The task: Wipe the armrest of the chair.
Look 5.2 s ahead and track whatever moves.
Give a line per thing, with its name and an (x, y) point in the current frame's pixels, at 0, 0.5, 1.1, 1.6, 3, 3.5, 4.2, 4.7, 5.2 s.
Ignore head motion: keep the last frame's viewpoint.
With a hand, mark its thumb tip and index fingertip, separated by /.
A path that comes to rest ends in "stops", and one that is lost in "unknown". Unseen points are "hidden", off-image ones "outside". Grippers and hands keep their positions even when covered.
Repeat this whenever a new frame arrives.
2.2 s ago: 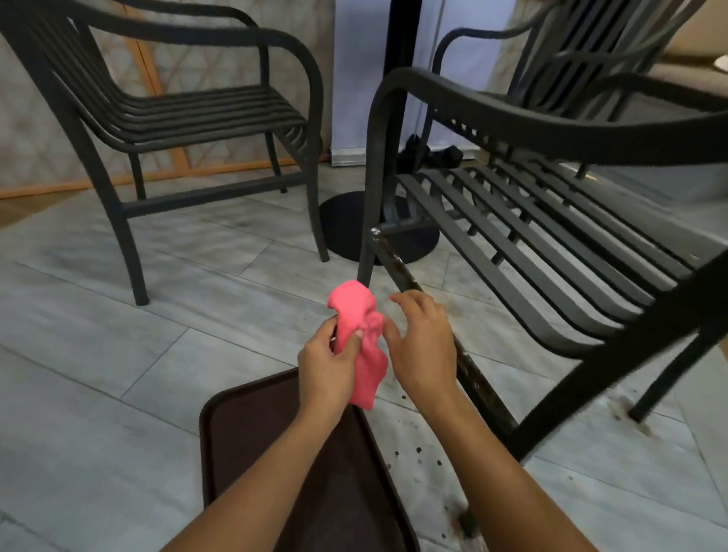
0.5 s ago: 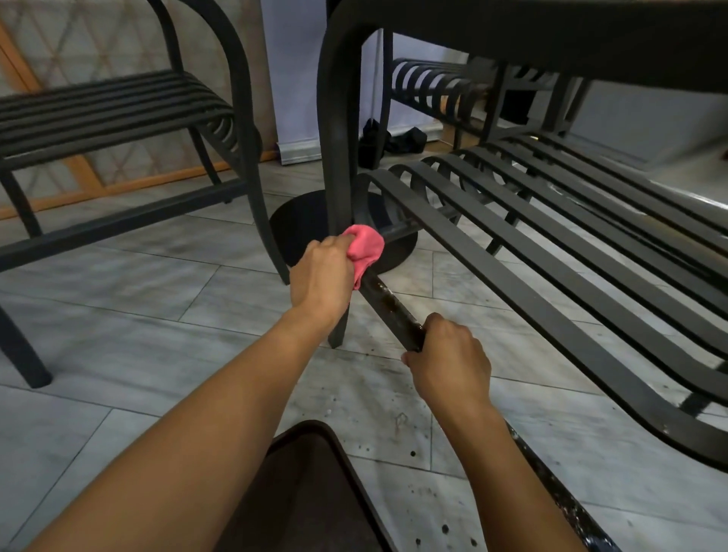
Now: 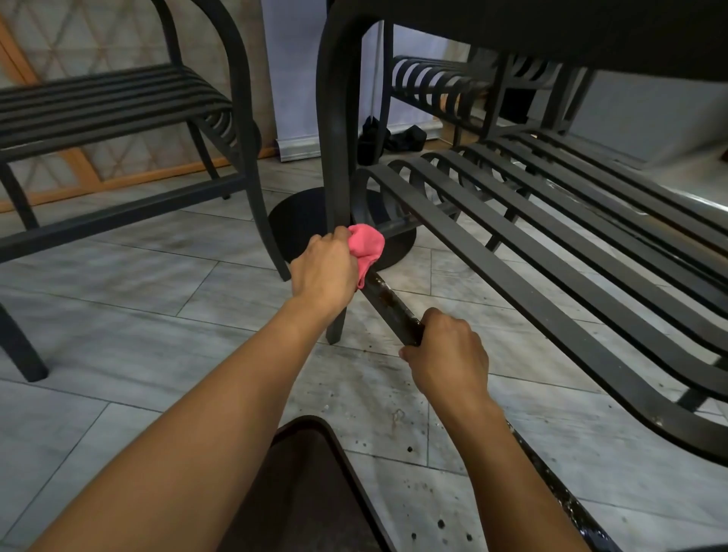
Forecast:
pink cloth: (364, 249) (380, 269) (374, 255) (368, 251) (372, 246) (369, 251) (399, 287) (397, 318) (386, 331)
left hand: (349, 246)/(345, 230) (358, 267)/(359, 250) (352, 244)/(359, 220) (354, 239)/(356, 228) (352, 235)/(355, 211) (351, 243)/(345, 235) (374, 267)/(372, 262) (394, 289)/(395, 288) (345, 301)/(356, 283)
right hand: (408, 340)/(421, 326) (412, 340)/(423, 327) (411, 341)/(420, 327) (408, 339)/(419, 324) (412, 339)/(422, 326) (409, 339)/(419, 323) (394, 351)/(420, 325) (396, 269)/(408, 293) (402, 282)/(407, 285)

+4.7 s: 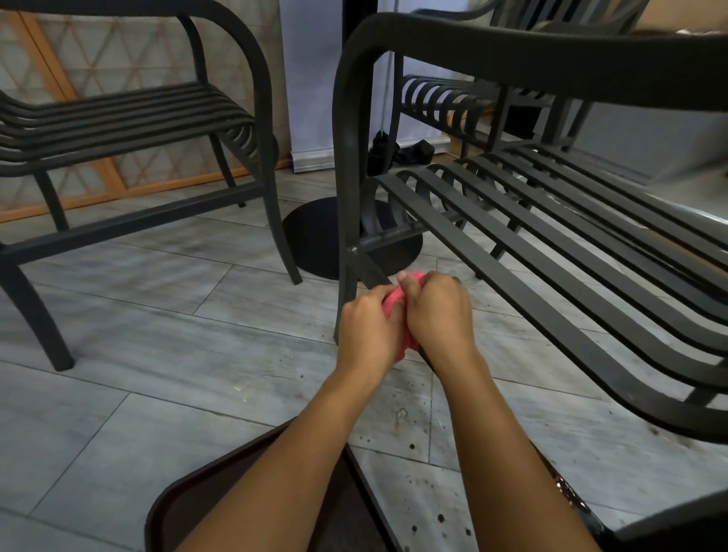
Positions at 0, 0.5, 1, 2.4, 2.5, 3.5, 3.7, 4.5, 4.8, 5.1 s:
pink cloth: (400, 313) (390, 326) (374, 289) (403, 312) (393, 291) (383, 303) (399, 322) (375, 271) (360, 277) (367, 292)
left hand: (398, 285)/(400, 286) (353, 296)/(363, 281) (356, 301)/(369, 284) (355, 316)/(371, 284) (353, 317)/(371, 286) (354, 315)/(366, 289) (356, 319)/(370, 291) (364, 321)/(375, 294) (356, 322)/(363, 298) (348, 321)/(358, 302)
right hand: (401, 268)/(412, 290) (406, 281)/(411, 283) (376, 255)/(375, 258) (392, 286)/(392, 284) (382, 266)/(380, 260) (372, 277)/(370, 276) (391, 299)/(388, 294) (358, 248)/(364, 236) (344, 248)/(349, 248) (351, 261)/(357, 265)

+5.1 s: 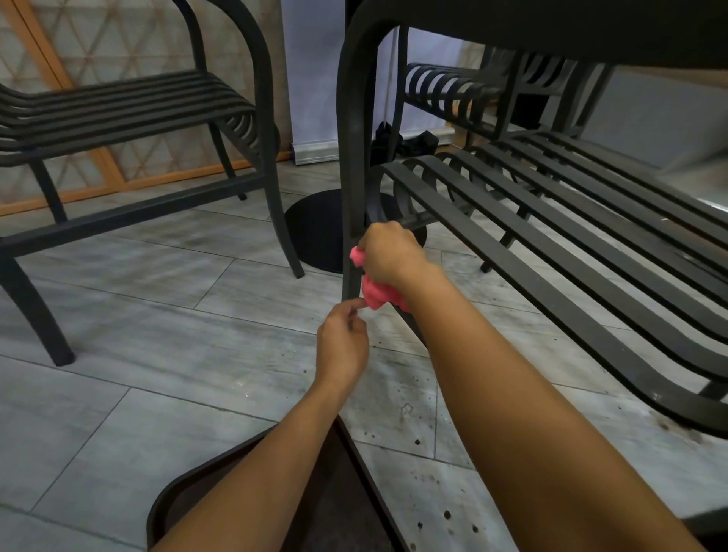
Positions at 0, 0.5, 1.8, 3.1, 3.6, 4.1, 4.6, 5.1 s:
pink cloth: (373, 285) (406, 325) (465, 374) (475, 409) (455, 346) (434, 358) (457, 369) (470, 392)
left hand: (353, 314)/(364, 296) (364, 306)/(375, 281) (399, 332)/(422, 302) (399, 344)/(421, 306) (402, 353)/(428, 321) (400, 360)/(427, 338) (416, 359)/(446, 332) (427, 373)/(456, 348)
right hand: (357, 252)/(363, 257) (398, 300)/(395, 295) (468, 350)/(450, 327) (484, 401)/(454, 377) (448, 345)/(441, 315) (430, 336)/(421, 318) (468, 378)/(453, 364) (497, 420)/(471, 385)

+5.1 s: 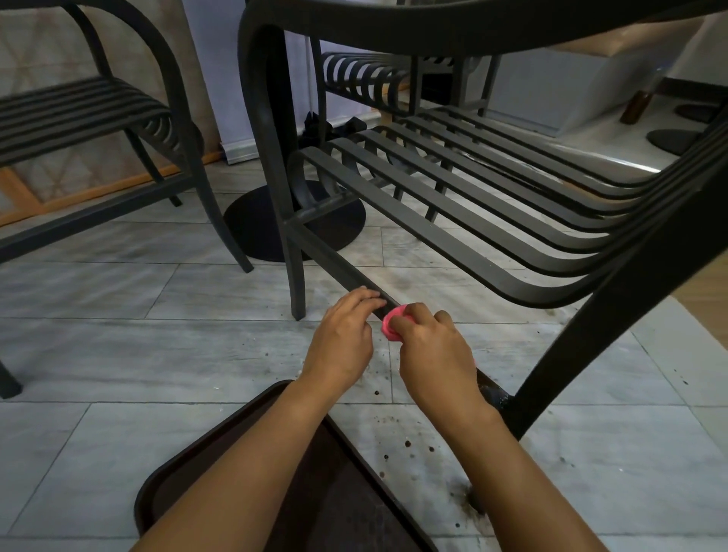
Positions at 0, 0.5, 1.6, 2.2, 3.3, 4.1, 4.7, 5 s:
pink cloth: (392, 324) (418, 375) (410, 335) (440, 348) (412, 334) (486, 405) (475, 378) (514, 426)
left hand: (359, 319)/(380, 294) (366, 320)/(387, 293) (371, 338)/(389, 296) (372, 333)/(393, 291) (375, 342)/(395, 299) (378, 350)/(408, 309) (416, 357)/(434, 331) (410, 363)/(431, 333)
right hand: (414, 341)/(393, 319) (445, 430)/(414, 392) (423, 358)/(411, 318) (449, 390)/(435, 350) (429, 357)/(412, 321) (427, 405)/(432, 389) (469, 450)/(468, 405) (464, 380)/(489, 343)

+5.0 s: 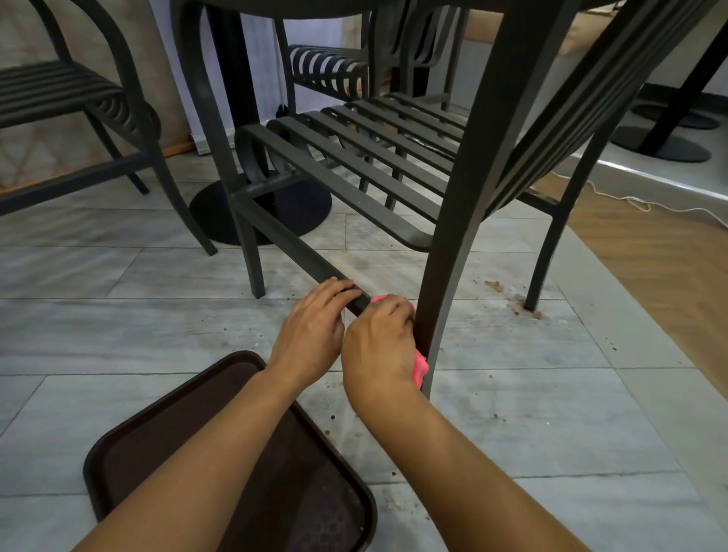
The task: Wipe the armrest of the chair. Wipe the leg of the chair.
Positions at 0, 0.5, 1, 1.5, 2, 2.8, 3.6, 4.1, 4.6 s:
pink cloth: (416, 359) (413, 364) (417, 381) (389, 389) (406, 363) (381, 399) (632, 281) hidden outside
left hand: (335, 312)/(355, 286) (333, 315)/(356, 285) (335, 316)/(356, 282) (343, 328)/(367, 297) (344, 337)/(369, 306) (343, 374)/(363, 340) unknown
right hand: (375, 321)/(399, 289) (370, 348)/(392, 320) (369, 375)/(383, 330) (399, 426)/(392, 395) (404, 431)/(412, 383) (406, 471)/(380, 403) outside/(653, 294) unknown

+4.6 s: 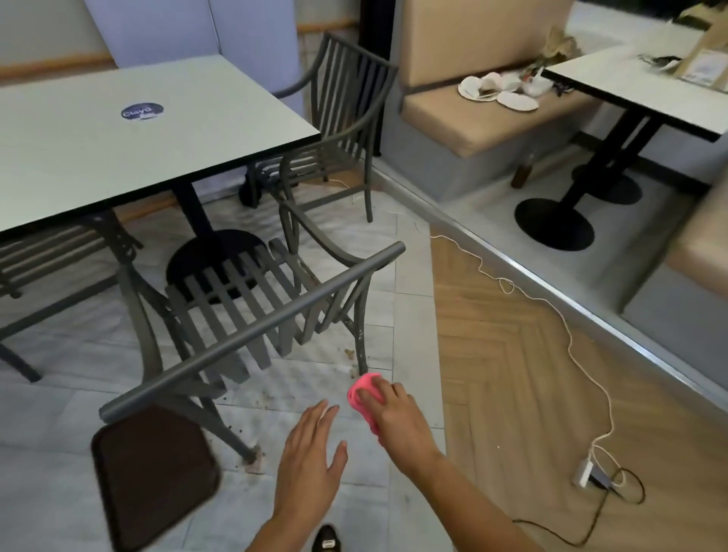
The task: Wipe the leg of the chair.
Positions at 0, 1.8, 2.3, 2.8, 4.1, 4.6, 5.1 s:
pink cloth: (365, 395) hidden hidden (392, 297) (369, 290) (380, 294) (367, 279)

